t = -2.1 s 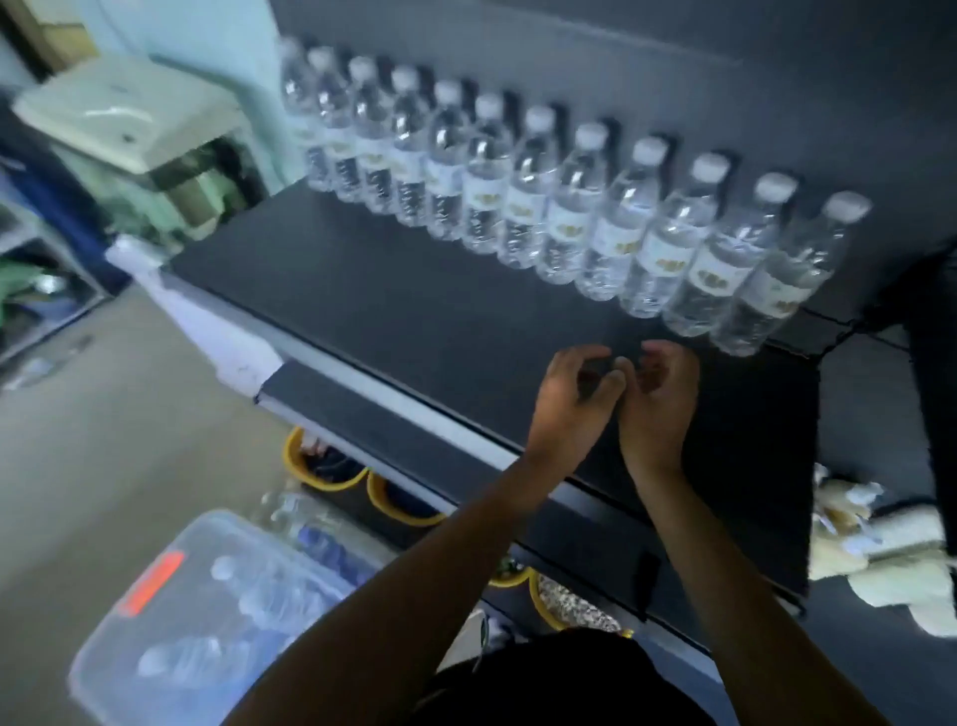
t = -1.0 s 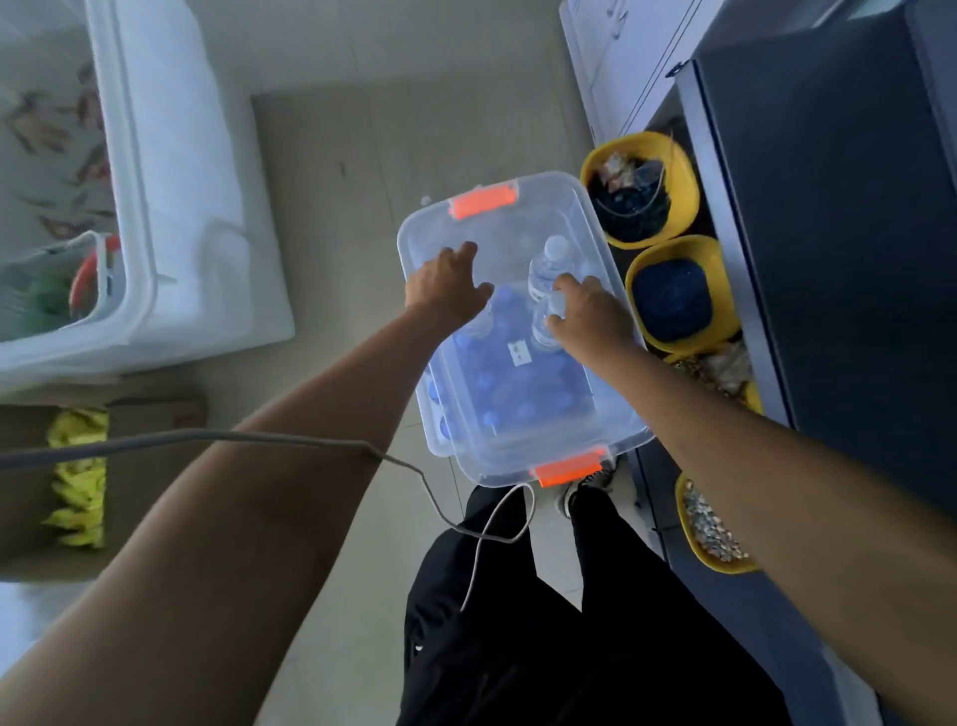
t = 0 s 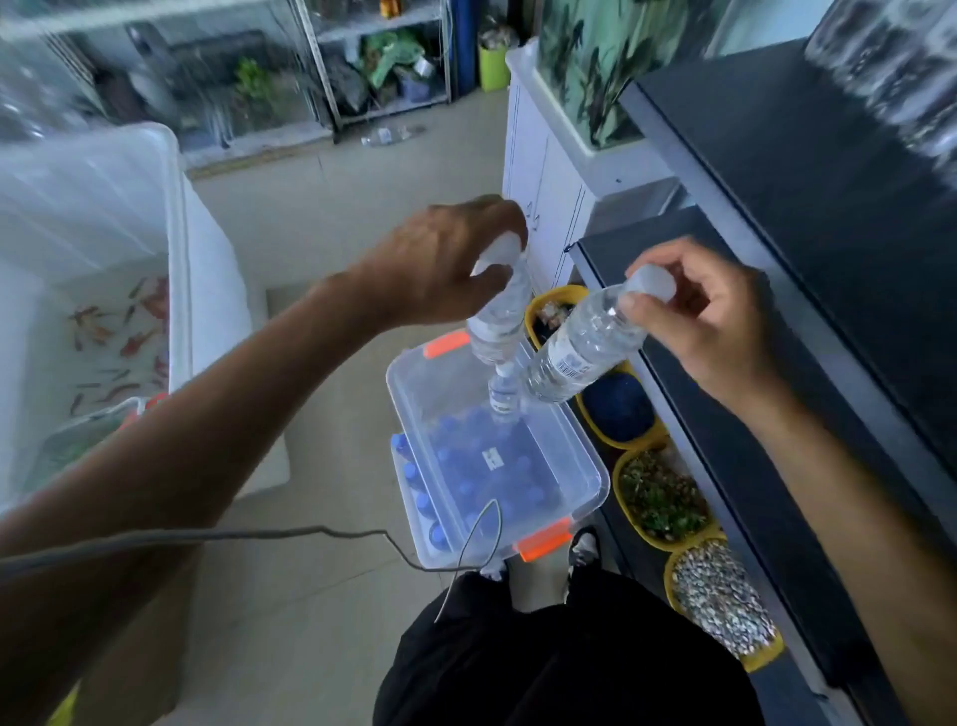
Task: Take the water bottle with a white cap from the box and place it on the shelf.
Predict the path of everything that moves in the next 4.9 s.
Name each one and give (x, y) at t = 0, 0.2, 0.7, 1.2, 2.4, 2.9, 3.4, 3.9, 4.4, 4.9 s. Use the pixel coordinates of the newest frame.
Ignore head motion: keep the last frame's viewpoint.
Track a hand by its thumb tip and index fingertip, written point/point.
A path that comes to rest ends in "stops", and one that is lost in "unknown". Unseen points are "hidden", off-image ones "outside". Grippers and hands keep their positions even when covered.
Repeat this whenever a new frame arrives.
white-capped water bottle: (498, 307) (651, 192) (944, 139) (940, 166) (937, 147) (931, 148) (916, 113) (855, 13) outside outside
white-capped water bottle: (591, 338) (815, 242) outside outside outside outside outside outside outside outside
left hand: (501, 256)/(517, 234) (684, 67)/(699, 44) outside outside (849, 253)/(800, 202) (865, 240)/(827, 200) (852, 198)/(823, 166) (805, 105)/(773, 83) (786, 69)/(763, 41) (791, 76)/(778, 40)
right hand: (637, 291)/(645, 280) (941, 118)/(948, 109) outside outside outside outside (929, 245)/outside (868, 143)/(908, 123) (834, 91)/(863, 94) (832, 85)/(846, 108)

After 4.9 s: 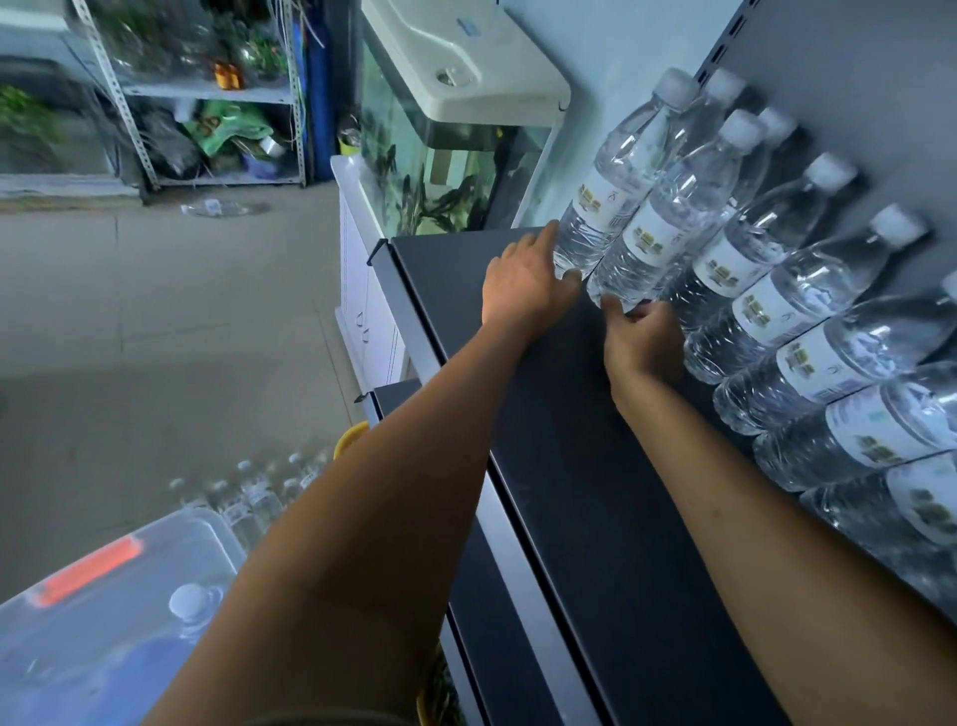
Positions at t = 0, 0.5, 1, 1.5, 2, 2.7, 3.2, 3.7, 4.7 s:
white-capped water bottle: (194, 609) (194, 609) (194, 609) (194, 609) (193, 618) (151, 642) (173, 600) (681, 412) (699, 287)
left hand: (568, 273)/(556, 228) (582, 296)/(566, 216) (554, 324)/(543, 259) (90, 648)/(84, 567) (129, 679)/(102, 617) (155, 682)/(160, 607) outside/(196, 510) (614, 574)/(572, 448) (644, 385)/(622, 352)
right hand: (611, 289)/(629, 313) (604, 323)/(615, 314) (592, 338)/(599, 319) (258, 644)/(259, 609) (155, 656)/(193, 568) (151, 659)/(148, 621) (81, 593)/(172, 504) outside (642, 378)/(653, 374)

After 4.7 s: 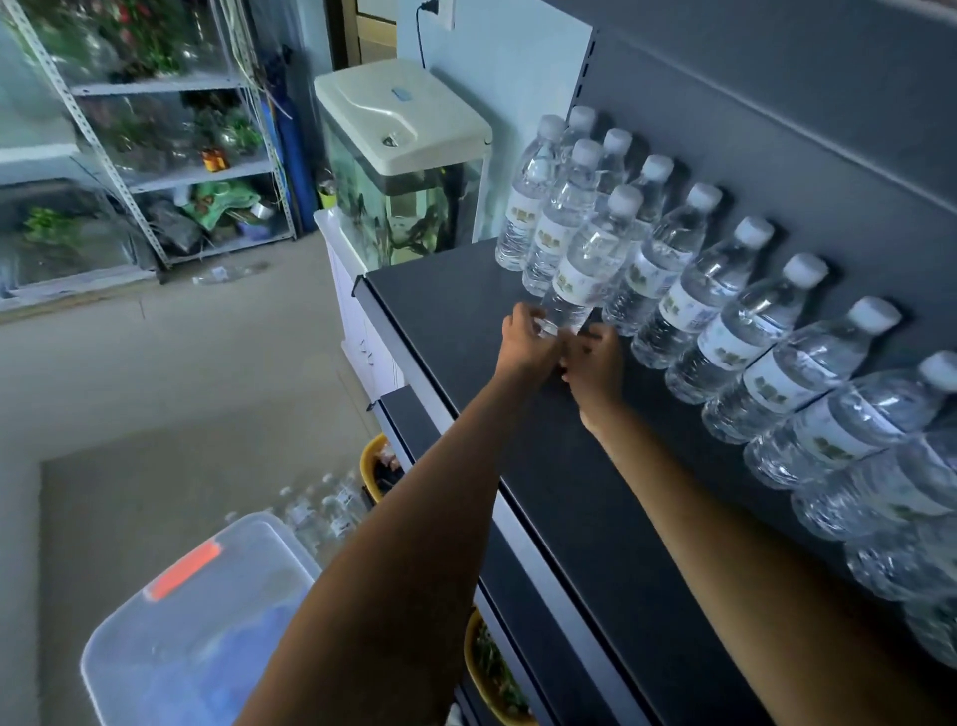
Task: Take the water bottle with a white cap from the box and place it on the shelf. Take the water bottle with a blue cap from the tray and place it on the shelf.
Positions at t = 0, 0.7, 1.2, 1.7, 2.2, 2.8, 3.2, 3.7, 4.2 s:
clear plastic box with orange latches: (202, 636) (202, 636) (202, 636) (202, 636) (217, 700) outside outside outside outside
left hand: (563, 343)/(546, 323) (577, 350)/(557, 320) (343, 601)/(351, 571) outside outside outside outside outside outside
right hand: (562, 338)/(575, 335) (564, 344)/(579, 321) (373, 604)/(389, 556) outside outside outside outside outside outside

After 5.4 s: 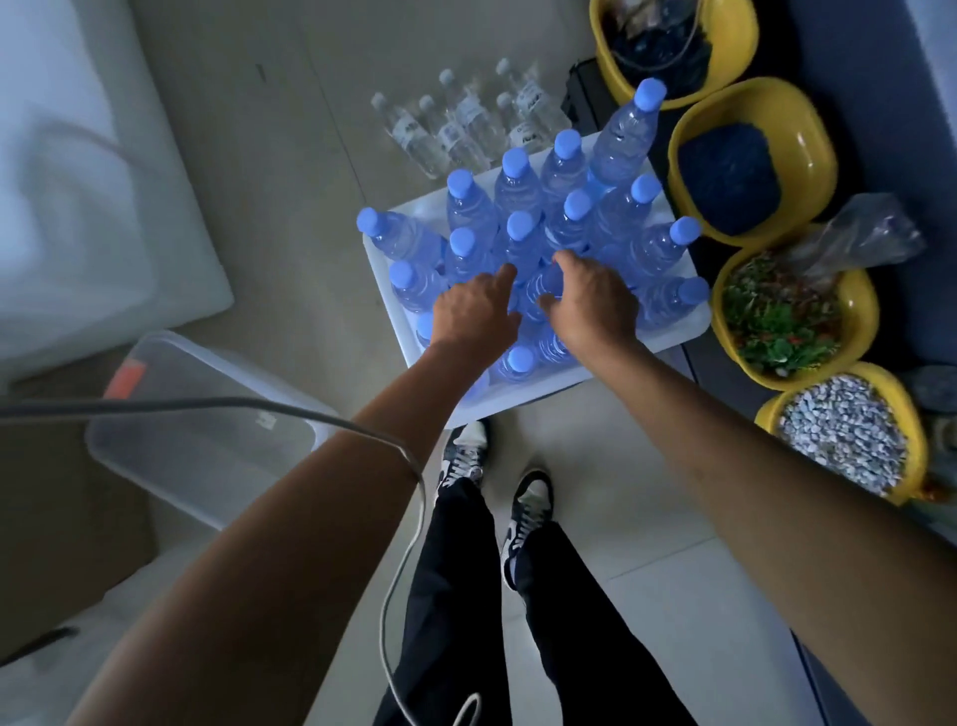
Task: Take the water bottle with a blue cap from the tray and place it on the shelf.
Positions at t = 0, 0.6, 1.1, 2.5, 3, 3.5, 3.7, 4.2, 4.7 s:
blue-capped water bottle: (501, 299) (614, 178) hidden hidden hidden hidden hidden hidden hidden
blue-capped water bottle: (547, 287) (733, 214) hidden hidden hidden hidden hidden hidden hidden
left hand: (514, 306)/(504, 274) (585, 203)/(574, 175) unknown
right hand: (552, 287)/(565, 263) (702, 236)/(705, 200) unknown

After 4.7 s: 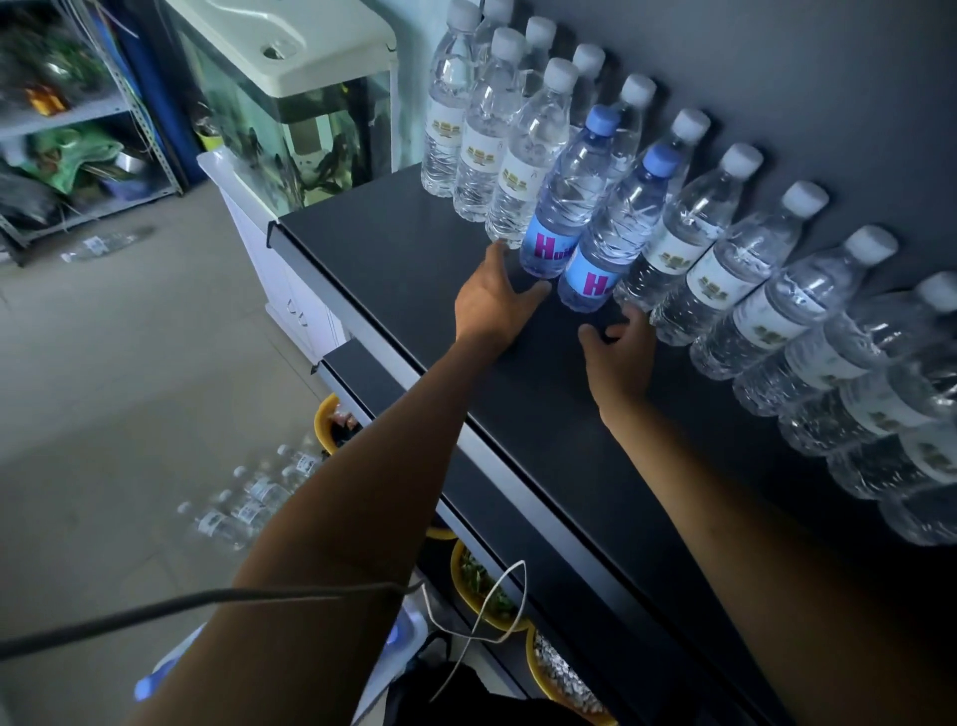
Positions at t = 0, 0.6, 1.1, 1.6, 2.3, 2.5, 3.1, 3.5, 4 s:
blue-capped water bottle: (352, 706) (352, 706) (352, 706) (357, 680) outside outside (658, 479) (681, 426) (654, 316)
blue-capped water bottle: (387, 657) (387, 657) (387, 657) (384, 647) (387, 718) (424, 708) (762, 530) (761, 465) (722, 367)
left hand: (546, 284)/(506, 259) (326, 644)/(312, 640) (366, 703)/(332, 700) (362, 670)/(344, 662) (347, 674)/(303, 702) (369, 643)/(294, 676) (681, 386)/(641, 388) (703, 418)/(668, 352) (640, 392)/(599, 347)
right hand: (586, 330)/(616, 311) (427, 628)/(418, 596) (397, 670)/(395, 630) (389, 644)/(393, 629) (373, 667)/(413, 640) (411, 636)/(471, 601) (776, 403)/(857, 445) (728, 458)/(773, 429) (650, 428)/(684, 418)

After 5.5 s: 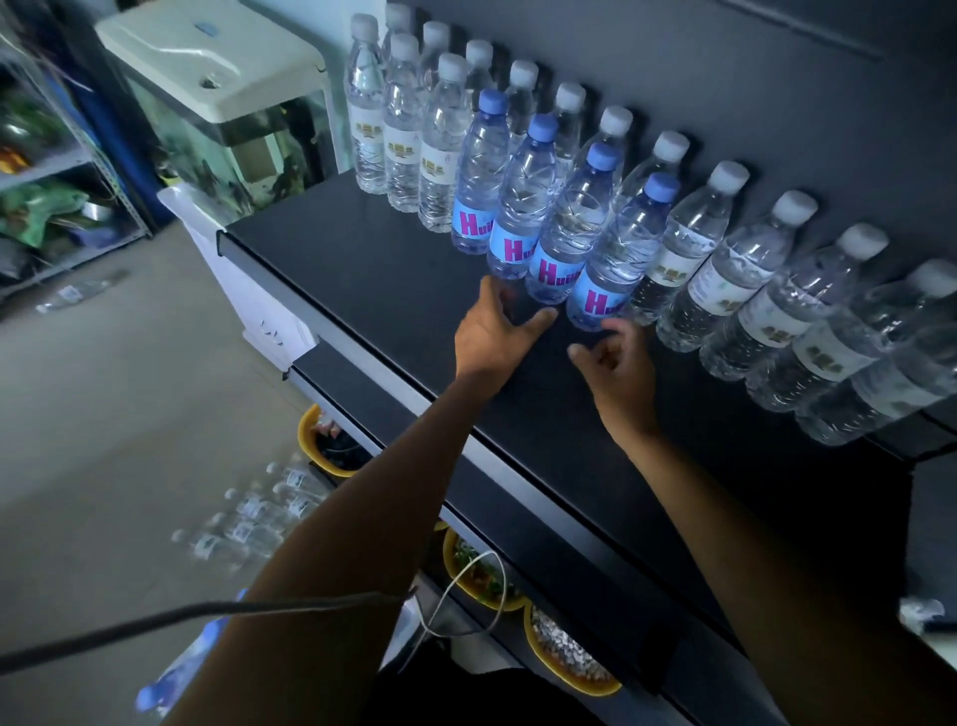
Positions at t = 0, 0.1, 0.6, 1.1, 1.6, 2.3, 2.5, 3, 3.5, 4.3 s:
blue-capped water bottle: outside outside outside outside outside (280, 665) (380, 569) (618, 392) (637, 357) (663, 290)
blue-capped water bottle: (320, 706) (320, 706) (320, 706) (320, 706) (319, 703) (366, 652) (489, 566) (695, 441) (675, 415) (720, 316)
left hand: (549, 312)/(506, 305) (533, 329)/(493, 326) (305, 694)/(275, 711) outside (291, 723)/outside (305, 578)/(230, 625) (408, 461)/(309, 516) (680, 323)/(616, 335) (657, 374)/(624, 336) (624, 356)/(601, 342)
right hand: (568, 353)/(594, 334) (547, 380)/(570, 358) (365, 661)/(364, 626) (323, 723)/(313, 674) (318, 696)/(325, 676) (347, 596)/(403, 578) (481, 471)/(548, 475) (722, 356)/(757, 380) (620, 465)/(671, 428) (658, 382)/(700, 369)

